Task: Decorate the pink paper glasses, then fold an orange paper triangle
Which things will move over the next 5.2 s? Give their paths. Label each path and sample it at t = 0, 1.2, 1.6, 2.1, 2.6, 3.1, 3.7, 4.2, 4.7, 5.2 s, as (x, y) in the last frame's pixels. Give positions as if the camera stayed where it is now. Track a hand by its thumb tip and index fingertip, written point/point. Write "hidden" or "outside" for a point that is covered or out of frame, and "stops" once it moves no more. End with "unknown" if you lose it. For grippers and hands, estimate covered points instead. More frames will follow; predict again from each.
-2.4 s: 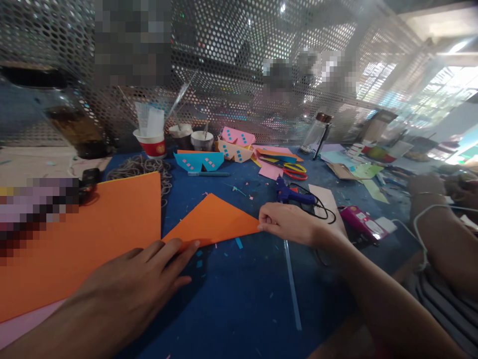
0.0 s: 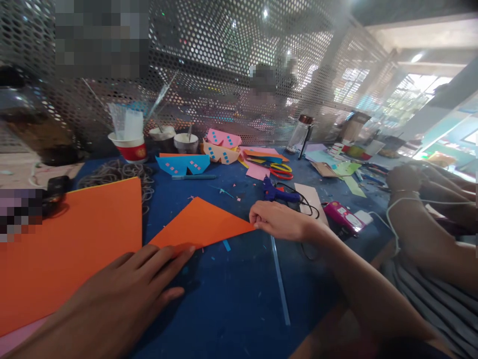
left hand: (181, 286)/(197, 252) (192, 281)/(201, 253) (191, 279)/(199, 257) (191, 279)/(200, 254) (191, 278)/(198, 256) (190, 281)/(199, 256) (191, 282)/(199, 256) (190, 282)/(200, 256) stops
right hand: (257, 222)/(254, 225) (255, 218)/(244, 222) (206, 244)/(205, 243) (206, 245)/(205, 244) (214, 243)/(208, 243) (224, 239)/(214, 239) (234, 236)/(219, 238) (240, 234)/(223, 236) (246, 233)/(228, 234) (247, 233)/(230, 234)

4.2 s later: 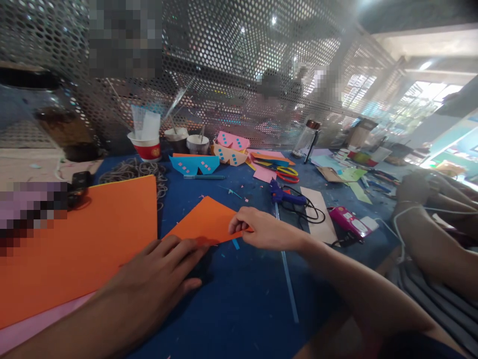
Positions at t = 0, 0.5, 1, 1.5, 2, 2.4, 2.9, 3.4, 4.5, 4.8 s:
left hand: (202, 276)/(210, 252) (197, 275)/(210, 249) (197, 275)/(210, 248) (196, 277)/(208, 249) (194, 278)/(208, 251) (195, 277)/(208, 249) (197, 271)/(203, 250) (170, 283)/(180, 262) (139, 257)/(146, 254) (137, 253)/(142, 254)
right hand: (248, 233)/(232, 235) (254, 232)/(237, 233) (254, 232)/(239, 233) (261, 230)/(245, 229) (268, 227)/(251, 227) (265, 221)/(250, 222) (231, 243)/(227, 243) (233, 241)/(229, 244) (232, 240)/(227, 241) (233, 239)/(230, 237)

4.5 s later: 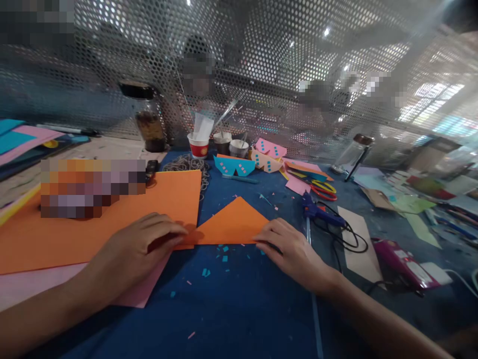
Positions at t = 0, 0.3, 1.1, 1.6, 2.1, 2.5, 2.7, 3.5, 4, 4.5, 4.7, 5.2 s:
left hand: (183, 236)/(186, 235) (183, 232)/(185, 234) (185, 246)/(192, 243) (182, 249)/(196, 245) (208, 248)/(206, 251) (210, 247)/(205, 249) (209, 245)/(204, 251) (212, 241)/(203, 243) (211, 241)/(206, 244) (204, 247)/(210, 249) (202, 249)/(208, 248) (198, 251)/(206, 249)
right hand: (259, 244)/(254, 243) (260, 243)/(257, 240) (262, 242)/(259, 245) (262, 242)/(261, 245) (261, 245)/(260, 248) (259, 245)/(260, 246) (258, 245)/(260, 247) (261, 241)/(268, 242) (267, 240)/(268, 242) (268, 239)/(269, 243) (266, 242)/(266, 243) (270, 246)/(269, 250)

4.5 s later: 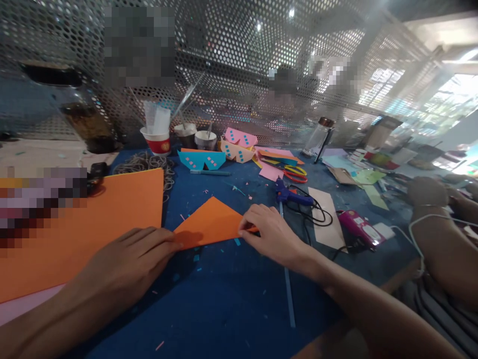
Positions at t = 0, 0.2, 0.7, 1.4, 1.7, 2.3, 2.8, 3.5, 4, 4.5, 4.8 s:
left hand: (171, 252)/(181, 251) (170, 254)/(180, 251) (167, 256)/(178, 253) (177, 266)/(197, 248) (190, 276)/(201, 249) (190, 280)/(204, 250) (195, 282)/(204, 250) (203, 279)/(210, 248) (201, 240)/(196, 250) (210, 231)/(202, 239) (201, 237)/(202, 240)
right hand: (242, 230)/(243, 234) (240, 234)/(241, 234) (244, 236)/(244, 241) (246, 238)/(244, 242) (242, 242)/(239, 242) (230, 253)/(226, 242) (220, 261)/(221, 246) (218, 263)/(222, 246) (226, 236)/(225, 239) (220, 239)/(223, 236) (225, 237)/(223, 237)

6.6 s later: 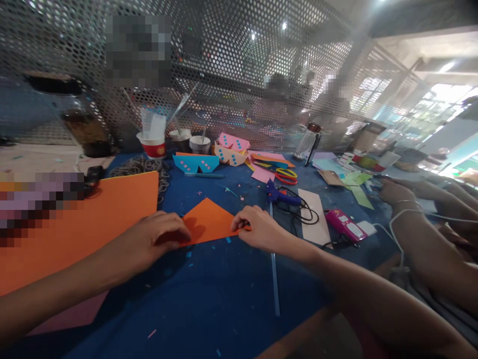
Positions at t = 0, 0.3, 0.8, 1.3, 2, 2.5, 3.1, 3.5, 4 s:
left hand: (182, 239)/(186, 242) (178, 240)/(184, 242) (170, 241)/(185, 237) (162, 245)/(182, 238) (162, 244)/(180, 241) unknown
right hand: (242, 231)/(232, 232) (249, 230)/(237, 231) (256, 229)/(238, 231) (262, 229)/(238, 231) (258, 229)/(239, 230) (241, 230)/(236, 232) (213, 238)/(215, 238) stops

